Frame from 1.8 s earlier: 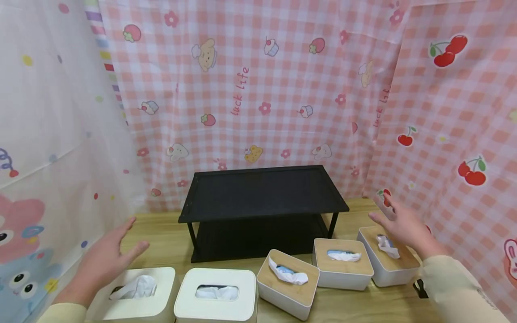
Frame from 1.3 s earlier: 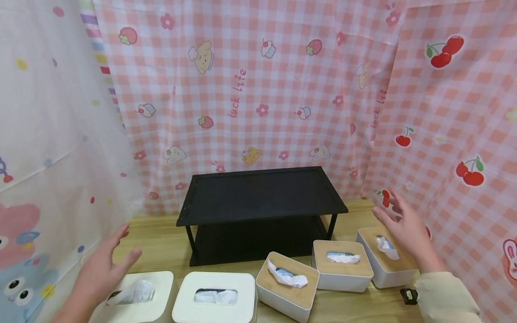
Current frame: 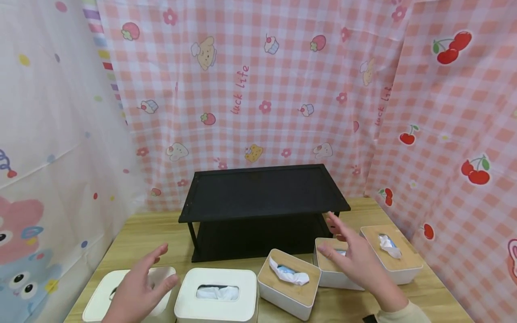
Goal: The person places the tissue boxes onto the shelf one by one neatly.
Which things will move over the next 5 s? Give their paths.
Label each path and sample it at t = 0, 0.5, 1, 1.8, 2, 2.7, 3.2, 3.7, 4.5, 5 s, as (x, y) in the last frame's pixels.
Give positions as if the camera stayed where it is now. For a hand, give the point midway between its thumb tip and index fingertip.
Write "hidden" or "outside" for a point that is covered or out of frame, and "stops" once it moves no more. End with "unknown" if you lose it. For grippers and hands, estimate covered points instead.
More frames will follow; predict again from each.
white tissue box with wooden lid: (289, 283) (289, 283) (289, 283) (289, 283) (287, 281) (275, 267) (274, 267) (274, 267) (277, 259) (272, 255)
left hand: (176, 254) (197, 273) (209, 281) (258, 279) (264, 275) (256, 258) (256, 260) (255, 261) (260, 255) (256, 253)
right hand: (318, 226) (283, 255) (272, 285) (296, 283) (297, 281) (291, 274) (292, 276) (293, 274) (294, 266) (290, 261)

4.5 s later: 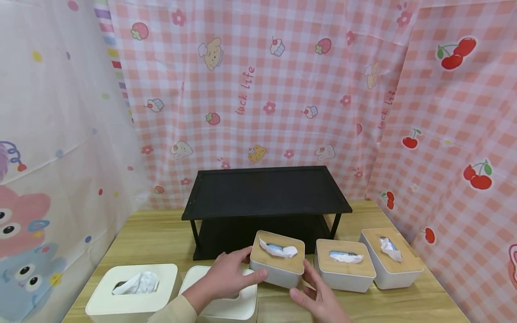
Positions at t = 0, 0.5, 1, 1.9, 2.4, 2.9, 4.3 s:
white tissue box with wooden lid: (278, 258) (273, 254) (270, 254) (266, 252) (261, 251) (257, 251) (248, 250)
left hand: (261, 254) (258, 252) (256, 253) (249, 252) (245, 251) (241, 250) (233, 248)
right hand: (295, 266) (291, 261) (289, 259) (284, 257) (281, 254) (276, 253) (268, 250)

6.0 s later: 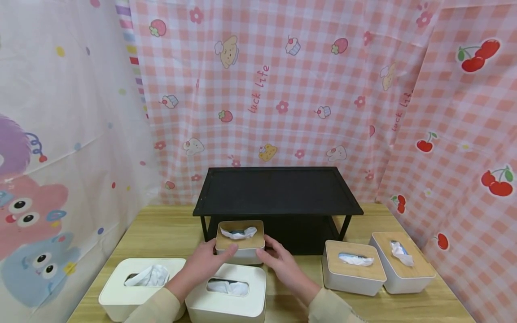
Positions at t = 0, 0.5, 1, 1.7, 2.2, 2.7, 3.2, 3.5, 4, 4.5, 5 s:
white tissue box with wooden lid: (240, 241) (238, 239) (238, 237) (236, 235) (235, 234) (235, 233) (232, 232) stops
left hand: (226, 238) (224, 234) (223, 233) (221, 230) (220, 231) (221, 231) (220, 230) stops
right hand: (260, 238) (258, 237) (256, 235) (254, 233) (251, 235) (251, 234) (248, 233) stops

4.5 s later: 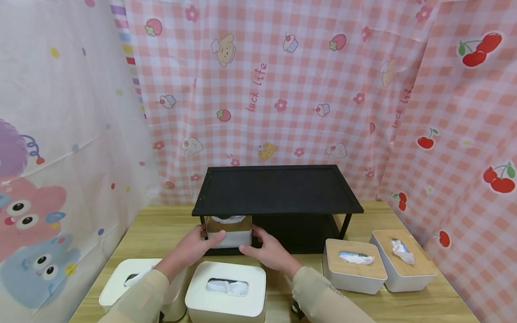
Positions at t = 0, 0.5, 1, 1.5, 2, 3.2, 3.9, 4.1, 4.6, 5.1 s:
left hand: (216, 226) (220, 227) (217, 229) (224, 234) (237, 237) (253, 246) (272, 252) (281, 254) (308, 263) (321, 262)
right hand: (245, 231) (244, 233) (247, 234) (255, 236) (261, 240) (287, 249) (311, 241) (321, 239) (357, 242) (368, 250)

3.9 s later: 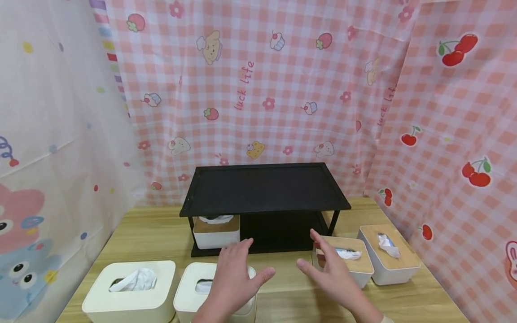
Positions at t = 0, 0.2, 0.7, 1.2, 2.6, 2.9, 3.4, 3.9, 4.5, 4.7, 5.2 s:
white tissue box with wooden lid: (344, 261) (344, 261) (344, 261) (344, 261) (340, 261) (336, 260) (316, 262) (301, 260) stops
left hand: (262, 251) (271, 252) (297, 260) (310, 259) (320, 257) (317, 257) (300, 259) (284, 257) (283, 255) (283, 254) (283, 249)
right hand: (300, 238) (310, 236) (345, 238) (355, 246) (353, 249) (348, 250) (330, 254) (315, 255) stops

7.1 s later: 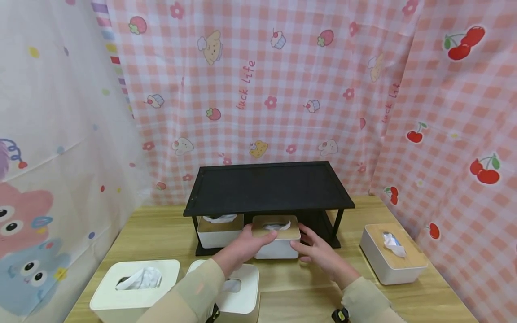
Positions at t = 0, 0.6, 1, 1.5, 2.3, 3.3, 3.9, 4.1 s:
white tissue box with wooden lid: (276, 237) (272, 235) (271, 232) (269, 231) stops
left hand: (262, 225) (257, 224) (254, 220) (256, 218) (258, 216) (262, 218) (268, 227) (272, 231)
right hand: (293, 228) (289, 229) (289, 227) (288, 222) (286, 223) (283, 225) (296, 235) (304, 240)

